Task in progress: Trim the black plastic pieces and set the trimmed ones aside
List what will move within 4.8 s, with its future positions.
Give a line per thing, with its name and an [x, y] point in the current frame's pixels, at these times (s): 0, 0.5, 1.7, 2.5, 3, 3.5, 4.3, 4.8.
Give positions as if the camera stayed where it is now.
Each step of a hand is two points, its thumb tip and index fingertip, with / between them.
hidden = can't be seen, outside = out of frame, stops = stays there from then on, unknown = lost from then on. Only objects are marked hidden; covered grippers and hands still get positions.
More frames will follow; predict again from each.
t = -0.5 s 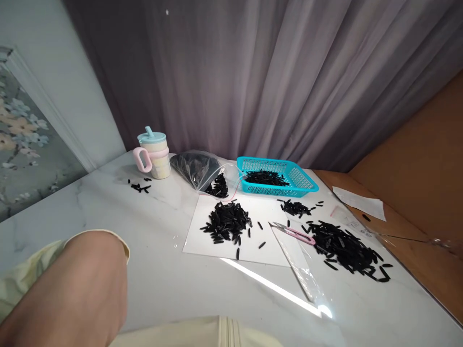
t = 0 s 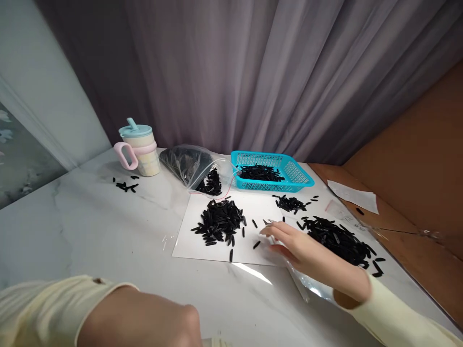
small black plastic piece: [256, 245] [256, 250] [240, 252] [242, 253] [242, 253] [242, 254] [241, 260] [243, 257]
right hand: [271, 244]/[266, 244] [264, 245]/[261, 253] [250, 253]/[245, 249] [254, 248]/[244, 249] [253, 246]/[248, 259] [249, 241]/[244, 264] [245, 249]/[240, 271] [251, 243]/[245, 264]

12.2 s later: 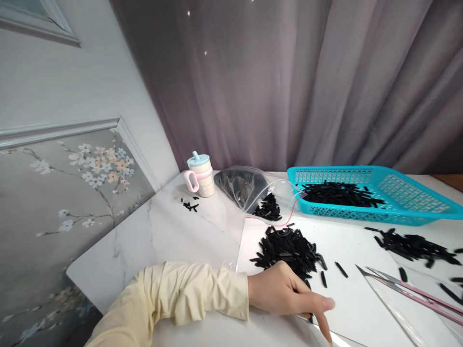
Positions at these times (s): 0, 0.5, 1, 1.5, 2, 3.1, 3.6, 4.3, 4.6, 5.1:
small black plastic piece: hidden hidden hidden hidden [337, 305] [336, 309] [339, 306] [336, 303] [341, 304] [336, 295]
handful of black plastic pieces: [307, 314] [298, 298] [296, 288] [300, 296] hidden hidden hidden hidden hidden hidden
left hand: [335, 304]/[339, 331] [328, 285]/[332, 335] [315, 264]/[332, 315] [327, 274]/[310, 309] [331, 291]/[342, 305] [333, 295]/[319, 302] [332, 293]/[322, 304] [332, 291]/[321, 300] [333, 294]/[327, 302] [331, 292]/[326, 300]

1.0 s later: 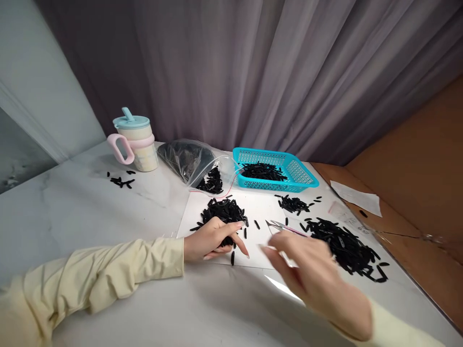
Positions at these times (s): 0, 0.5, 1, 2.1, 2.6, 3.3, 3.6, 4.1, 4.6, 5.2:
left hand: [242, 221]/[247, 254] [249, 227]/[234, 253] [249, 238]/[254, 245] [250, 240]/[241, 248] [250, 239]/[242, 248] [250, 238]/[242, 246] [250, 240]/[246, 246] [249, 238]/[245, 244] [249, 240]/[249, 245] [246, 227]/[244, 246]
right hand: [267, 263]/[270, 263] [241, 247]/[242, 254] [256, 252]/[257, 259] [254, 256]/[254, 260] [255, 252]/[256, 260] [258, 249]/[255, 250] [264, 246]/[255, 248] [258, 247]/[248, 234] [252, 248]/[244, 226] [263, 243]/[258, 234]

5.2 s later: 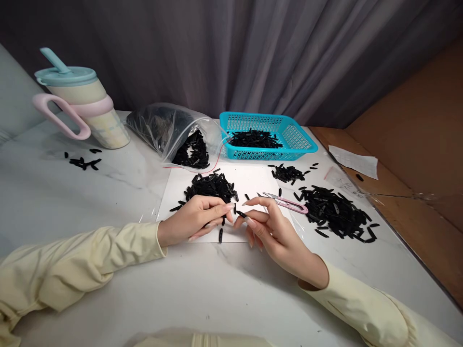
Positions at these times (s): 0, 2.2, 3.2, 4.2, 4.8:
long thin white strip tool: hidden [278, 232] hidden [298, 216] [315, 186]
left hand: [232, 204]/[231, 224] [235, 218]/[233, 218] [236, 217]/[233, 234] [232, 215]/[233, 230] [231, 210]/[232, 227]

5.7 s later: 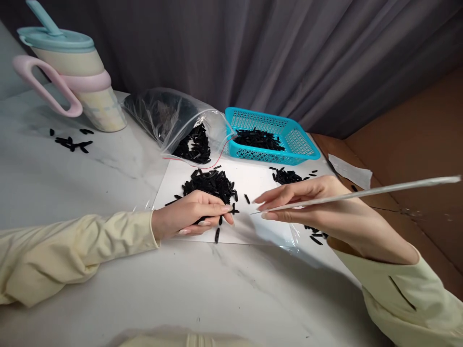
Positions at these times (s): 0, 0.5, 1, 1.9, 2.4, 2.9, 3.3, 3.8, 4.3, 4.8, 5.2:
small black plastic piece: [234, 211] [235, 211] [235, 210] [235, 210] [235, 211] [234, 210] [231, 207] [228, 201] [234, 197] [234, 204] [233, 205]
long thin white strip tool: [354, 195] [314, 191] [312, 190] [311, 189] [313, 190] [336, 218] [310, 271] [271, 273] [328, 186] [313, 188] [304, 188]
left hand: [232, 207]/[232, 225] [232, 206]/[232, 226] [232, 205]/[233, 224] [232, 206]/[232, 226] [232, 206]/[232, 226] [231, 203]/[233, 222] [230, 200]/[230, 220] [229, 196]/[226, 215] [230, 197]/[232, 216] [230, 199]/[231, 219] [229, 199]/[228, 219]
right hand: [267, 215]/[278, 218] [245, 211]/[265, 216] [245, 208]/[262, 215] [245, 210]/[262, 215] [245, 210]/[261, 215] [244, 211]/[254, 222] [239, 213]/[238, 223] [237, 216]/[229, 217] [247, 197]/[269, 206] [244, 204]/[263, 210] [242, 205]/[256, 209]

